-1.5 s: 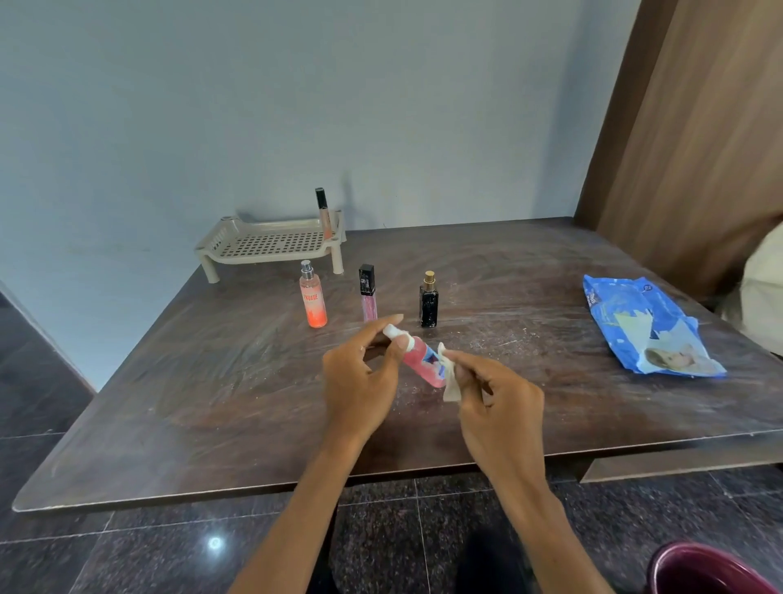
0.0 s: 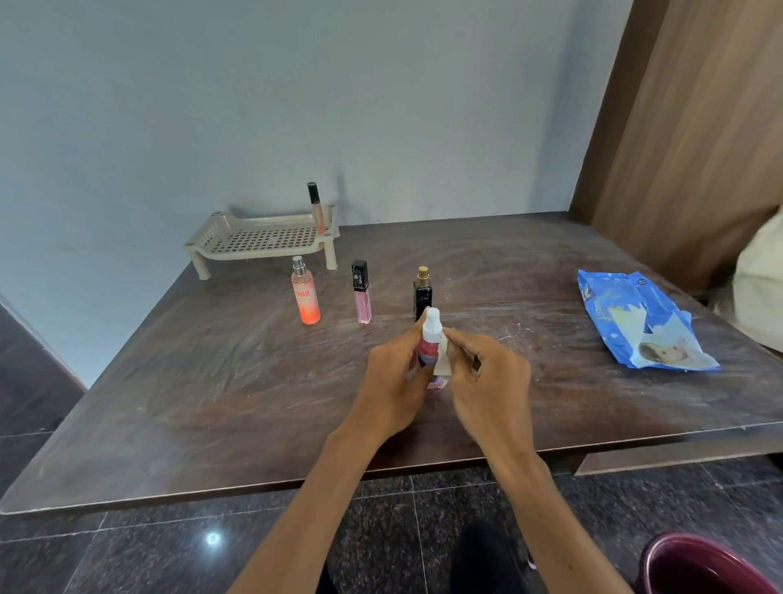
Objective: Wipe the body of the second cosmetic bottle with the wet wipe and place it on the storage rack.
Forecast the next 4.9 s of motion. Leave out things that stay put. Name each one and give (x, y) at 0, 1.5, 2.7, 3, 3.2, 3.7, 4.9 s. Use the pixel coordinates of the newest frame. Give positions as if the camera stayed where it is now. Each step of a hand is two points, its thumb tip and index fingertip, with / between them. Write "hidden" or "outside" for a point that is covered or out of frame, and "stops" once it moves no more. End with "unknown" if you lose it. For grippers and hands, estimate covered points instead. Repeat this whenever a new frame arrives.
pink spray bottle with white cap: (429, 349) (441, 359) (437, 355) (437, 357) (436, 356) (413, 332) (409, 319)
white wet wipe: (443, 363) (447, 326) (452, 335) (456, 353) (452, 355) (428, 385) (425, 366)
left hand: (439, 358)/(437, 326) (463, 370)/(444, 315) (448, 366)/(443, 316) (445, 365)/(432, 303) (446, 363)/(422, 294) (426, 333)/(408, 300) (420, 323)/(408, 295)
right hand: (454, 343)/(442, 321) (458, 308)/(449, 293) (455, 316)/(440, 306) (458, 319)/(442, 309) (454, 326)/(438, 310) (438, 371)/(427, 358) (425, 358)/(414, 346)

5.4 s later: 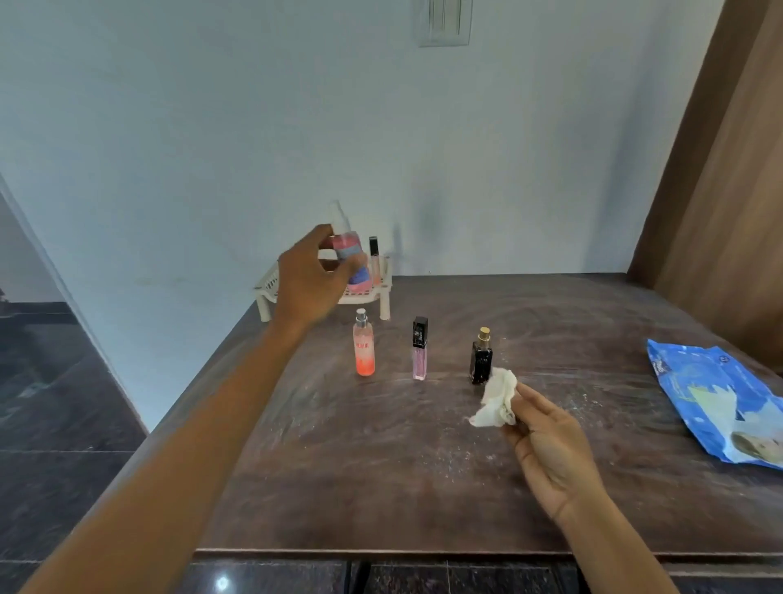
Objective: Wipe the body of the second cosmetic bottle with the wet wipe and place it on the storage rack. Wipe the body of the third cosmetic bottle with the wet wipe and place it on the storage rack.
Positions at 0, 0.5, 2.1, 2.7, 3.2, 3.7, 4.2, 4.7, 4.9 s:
pink spray bottle with white cap: (350, 254) hidden (357, 269) stops
white wet wipe: (495, 400) hidden hidden (542, 412) (557, 432) (475, 437) (481, 443) (488, 449) (467, 452)
black perfume bottle with gold top: (481, 359) (481, 359) (481, 359) (484, 362) (493, 375) (461, 451) (466, 453) (463, 452) (454, 453)

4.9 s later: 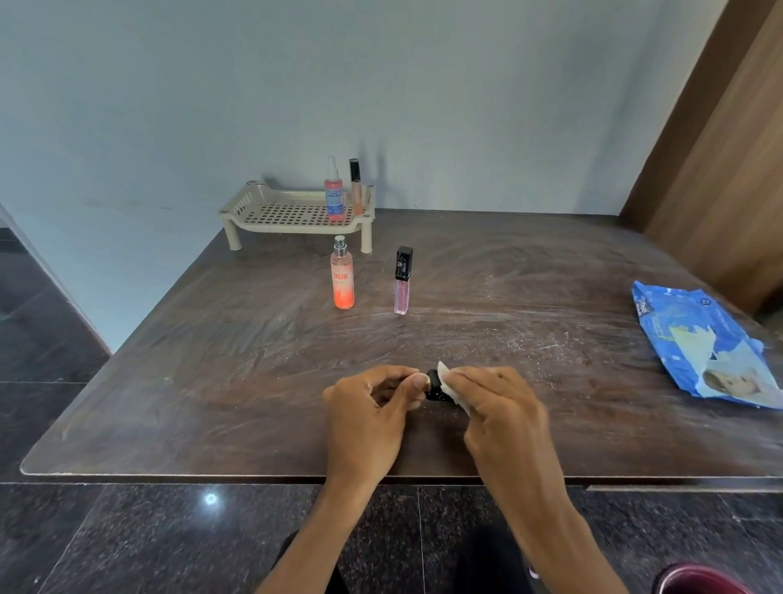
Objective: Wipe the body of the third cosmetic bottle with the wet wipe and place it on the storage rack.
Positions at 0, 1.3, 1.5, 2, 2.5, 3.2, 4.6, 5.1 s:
white wet wipe: (448, 385) (474, 381) (439, 369) (445, 369) (473, 375) (471, 375) (451, 373) (434, 370)
left hand: (426, 373)/(423, 371) (428, 371)/(424, 365) (429, 373)/(424, 365) (421, 375)/(423, 360) (416, 373)/(421, 360) (413, 369)/(417, 356) (425, 381)/(424, 363) (422, 380)/(420, 364)
right hand: (468, 404)/(448, 375) (477, 383)/(470, 370) (453, 387)/(440, 369) (456, 387)/(445, 361) (479, 384)/(470, 368) (482, 381)/(469, 365) (462, 384)/(448, 369) (449, 395)/(434, 368)

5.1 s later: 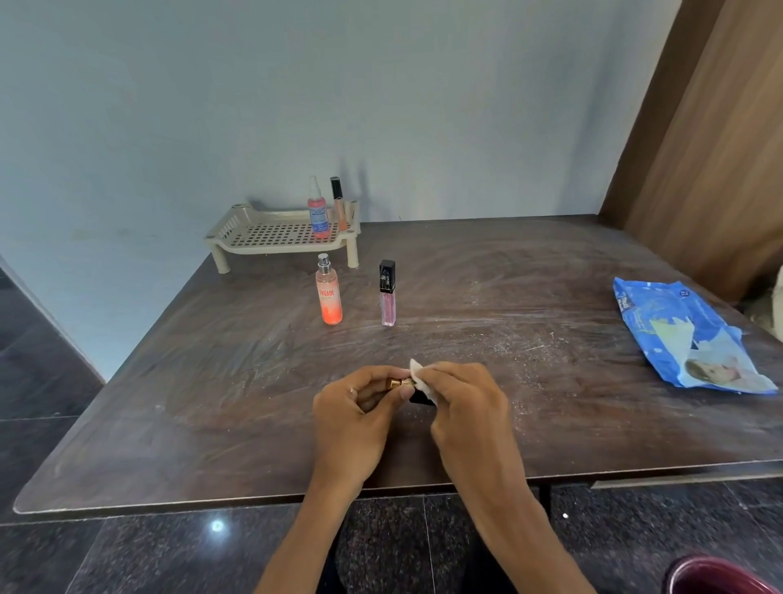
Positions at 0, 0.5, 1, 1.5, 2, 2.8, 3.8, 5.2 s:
white wet wipe: (421, 380) (431, 387) (421, 382) (417, 381) (425, 380) (456, 390) (435, 385) (454, 380)
left hand: (410, 390)/(406, 374) (410, 390)/(408, 374) (409, 391)/(407, 375) (410, 389)/(406, 373) (410, 387)/(407, 373) (412, 373)/(409, 376) (414, 397)/(400, 375) (416, 395)/(401, 378)
right hand: (438, 403)/(420, 377) (451, 407)/(428, 382) (437, 397)/(418, 374) (433, 397)/(411, 377) (442, 398)/(422, 377) (468, 401)/(456, 383) (454, 403)/(433, 382) (469, 389)/(450, 383)

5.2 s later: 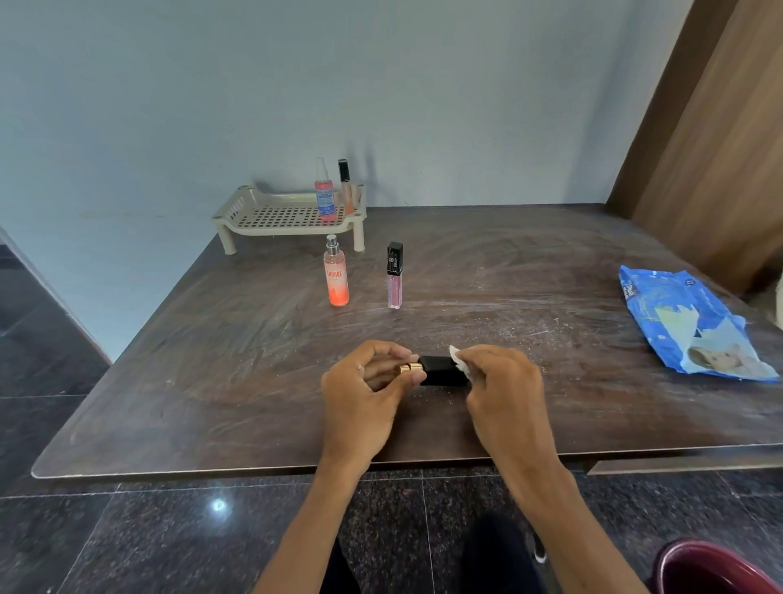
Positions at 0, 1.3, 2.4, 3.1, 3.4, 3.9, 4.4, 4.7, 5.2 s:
white wet wipe: (460, 361) (454, 372) (425, 361) (459, 367) (429, 364) (429, 362) (464, 374) (450, 368) (460, 375)
black perfume bottle with gold top: (436, 371) (432, 365) (420, 368) (432, 366) (422, 368) (422, 366) (430, 365) (424, 360) (431, 367)
left hand: (423, 375)/(408, 358) (422, 366)/(416, 350) (415, 365)/(413, 350) (417, 365)/(417, 349) (412, 365)/(412, 350) (411, 365)/(411, 351) (408, 361)/(413, 346) (404, 365)/(409, 343) (420, 371)/(412, 350)
right hand: (475, 370)/(456, 364) (468, 372)/(451, 358) (438, 368)/(421, 350) (472, 370)/(455, 379) (443, 370)/(425, 355) (445, 374)/(425, 362) (468, 363)/(455, 347) (457, 359)/(444, 349) (467, 369)/(452, 362)

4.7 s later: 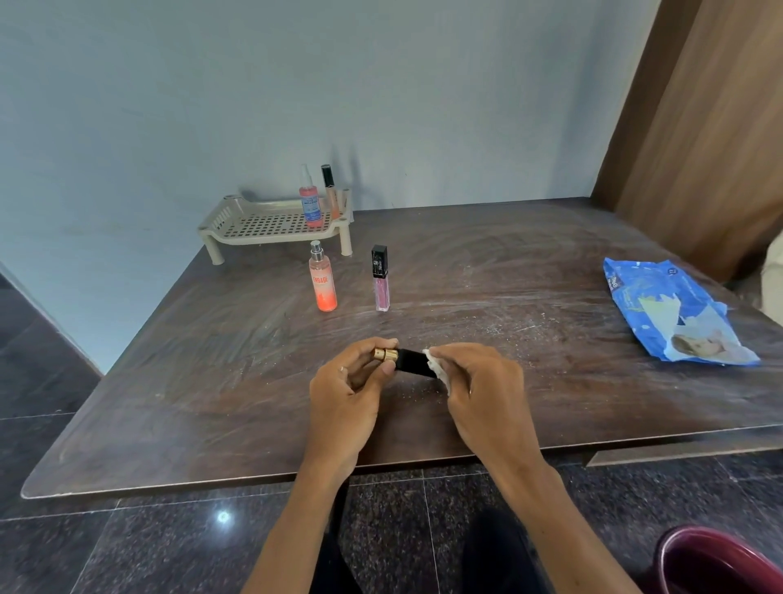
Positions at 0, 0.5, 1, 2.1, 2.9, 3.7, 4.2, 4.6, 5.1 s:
white wet wipe: (437, 367) (447, 374) (443, 371) (449, 372) (440, 365) (450, 376) (405, 372) (442, 375) (464, 369)
black perfume bottle with gold top: (411, 361) (417, 368) (415, 367) (419, 366) (418, 365) (418, 372) (393, 373) (420, 368) (436, 361)
left hand: (391, 367)/(396, 345) (407, 372)/(398, 351) (405, 372)/(394, 353) (406, 369)/(397, 351) (407, 368)/(401, 348) (416, 382)/(390, 334) (406, 373)/(372, 304) (417, 366)/(376, 293) (449, 367)/(440, 326)
right hand: (443, 358)/(430, 349) (453, 368)/(438, 362) (451, 374)/(434, 363) (459, 371)/(440, 360) (445, 351)/(431, 341) (454, 366)/(444, 348) (418, 384)/(402, 378) (445, 363)/(431, 356) (468, 354)/(455, 343)

